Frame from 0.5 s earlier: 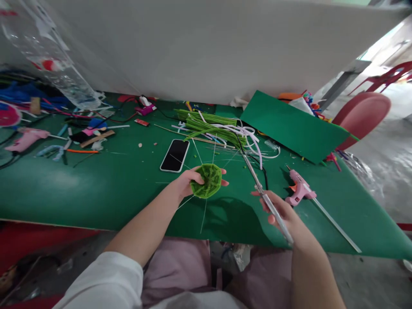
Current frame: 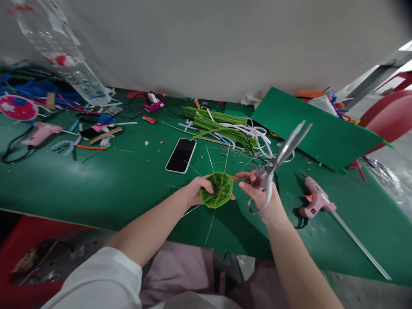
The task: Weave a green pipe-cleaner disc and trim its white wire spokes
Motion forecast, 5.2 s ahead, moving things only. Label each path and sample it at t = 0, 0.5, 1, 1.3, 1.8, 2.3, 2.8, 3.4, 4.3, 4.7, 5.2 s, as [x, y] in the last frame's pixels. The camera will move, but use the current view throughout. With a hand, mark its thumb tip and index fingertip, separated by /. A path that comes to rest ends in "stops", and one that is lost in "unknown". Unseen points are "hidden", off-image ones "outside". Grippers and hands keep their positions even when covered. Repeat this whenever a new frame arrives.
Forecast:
green woven pipe-cleaner disc with white spokes: [217, 189] [217, 185] [218, 184] [220, 184] [218, 181] [218, 180] [218, 180] [216, 181] [209, 176] [216, 185] [216, 186]
silver metal scissors: [272, 166] [296, 164] [303, 166] [315, 173] [275, 177] [258, 186] [253, 190] [251, 185] [254, 185] [250, 188] [251, 189]
left hand: [210, 191]/[235, 180] [213, 187]/[234, 176] [214, 186]/[233, 175] [216, 187]/[234, 176] [217, 181]/[216, 164] [217, 183]/[224, 163] [214, 184]/[223, 164] [212, 184]/[221, 165] [209, 179]/[216, 159] [213, 187]/[225, 170] [213, 188]/[224, 171]
right hand: [239, 183]/[251, 182] [263, 176]/[274, 179] [275, 174]/[277, 169] [281, 173]/[282, 168] [269, 193]/[269, 191] [253, 200]/[263, 201] [251, 205]/[258, 203] [250, 201]/[259, 195] [251, 199]/[261, 191] [248, 204]/[257, 195] [249, 205]/[258, 197]

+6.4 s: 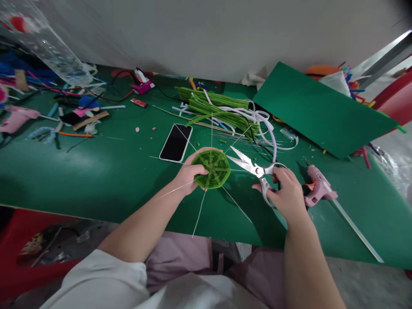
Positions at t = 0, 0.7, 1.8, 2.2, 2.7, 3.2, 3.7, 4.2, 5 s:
green woven pipe-cleaner disc with white spokes: [212, 169] [207, 165] [206, 165] [207, 165] [208, 167] [210, 168] [213, 170] [218, 179] [211, 172]
silver metal scissors: [258, 171] [254, 172] [318, 160] [307, 158] [311, 163] [299, 167] [270, 178] [252, 182] [256, 176]
left hand: [209, 171]/[218, 149] [207, 168]/[214, 143] [207, 167]/[212, 142] [208, 168]/[213, 143] [208, 169]/[215, 145] [209, 169]/[219, 151] [211, 173]/[219, 150] [214, 182]/[228, 163] [209, 174]/[220, 156]
right hand: [257, 183]/[266, 178] [262, 181]/[266, 180] [316, 175]/[281, 170] [330, 173]/[276, 170] [313, 177]/[277, 179] [298, 196]/[265, 191] [279, 209]/[240, 185] [244, 199]/[247, 185] [256, 188]/[262, 182]

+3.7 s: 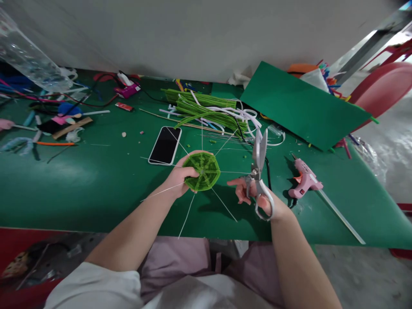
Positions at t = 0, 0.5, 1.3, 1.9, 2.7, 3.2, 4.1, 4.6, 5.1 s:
green woven pipe-cleaner disc with white spokes: [202, 171] [207, 179] [200, 173] [202, 173] [205, 177] stops
silver metal scissors: [256, 174] [241, 179] [245, 173] [242, 180] [242, 189] [243, 193] [242, 194] stops
left hand: [200, 174]/[207, 151] [204, 183]/[217, 163] [197, 175]/[208, 156] [203, 173]/[210, 154] [201, 180]/[214, 159] stops
right hand: [264, 204]/[229, 183] [234, 197]/[237, 182] [246, 185]/[251, 179] [241, 195]/[242, 192] [242, 208]/[243, 206] [240, 209]/[247, 213] [239, 210]/[252, 217] [239, 213]/[248, 220] [240, 215]/[244, 217]

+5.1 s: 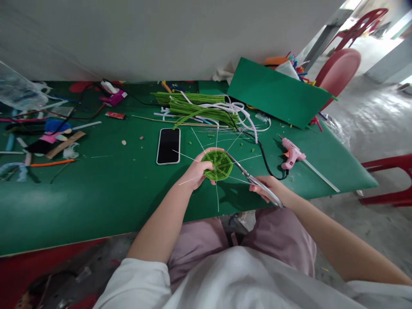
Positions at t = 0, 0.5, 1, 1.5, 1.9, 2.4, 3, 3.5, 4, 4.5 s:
left hand: [214, 168]/[222, 148] [216, 170]/[225, 152] [216, 170]/[225, 151] [216, 171]/[224, 152] [216, 171]/[224, 153] [215, 171]/[225, 153] [215, 171]/[224, 151] [215, 172]/[224, 152] [215, 170]/[224, 151] [216, 170]/[216, 155]
right hand: [250, 188]/[252, 191] [250, 187]/[248, 189] [253, 187]/[247, 190] [255, 186]/[247, 190] [256, 186]/[248, 190] [259, 186]/[248, 191] [257, 187]/[247, 190] [259, 185]/[248, 192] [248, 188]/[255, 193] [244, 187]/[256, 193]

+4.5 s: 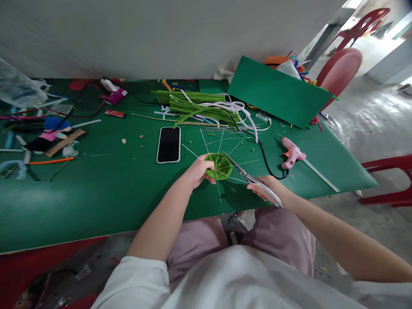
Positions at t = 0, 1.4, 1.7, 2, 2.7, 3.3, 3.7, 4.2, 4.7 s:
right hand: [244, 186]/[256, 193] [243, 186]/[256, 193] [244, 187]/[257, 193] [245, 185]/[257, 192] [253, 183]/[248, 191] [253, 182]/[248, 192] [245, 184]/[258, 193] [247, 183]/[252, 192] [251, 182]/[248, 191]

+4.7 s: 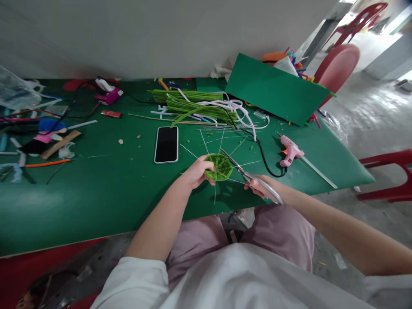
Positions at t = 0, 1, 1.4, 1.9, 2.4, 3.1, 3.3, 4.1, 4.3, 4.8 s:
left hand: [215, 169]/[215, 155] [214, 170]/[216, 156] [214, 170]/[215, 156] [214, 170]/[218, 157] [214, 171]/[217, 157] [214, 170]/[219, 158] [213, 170]/[222, 160] [215, 171]/[219, 157] stops
right hand: [249, 180]/[247, 190] [252, 181]/[245, 190] [247, 180]/[251, 192] [243, 182]/[257, 191] [242, 181]/[255, 191] [244, 182]/[255, 191] [244, 182]/[255, 191] [248, 182]/[248, 188] [249, 183]/[247, 188] [243, 182]/[255, 190]

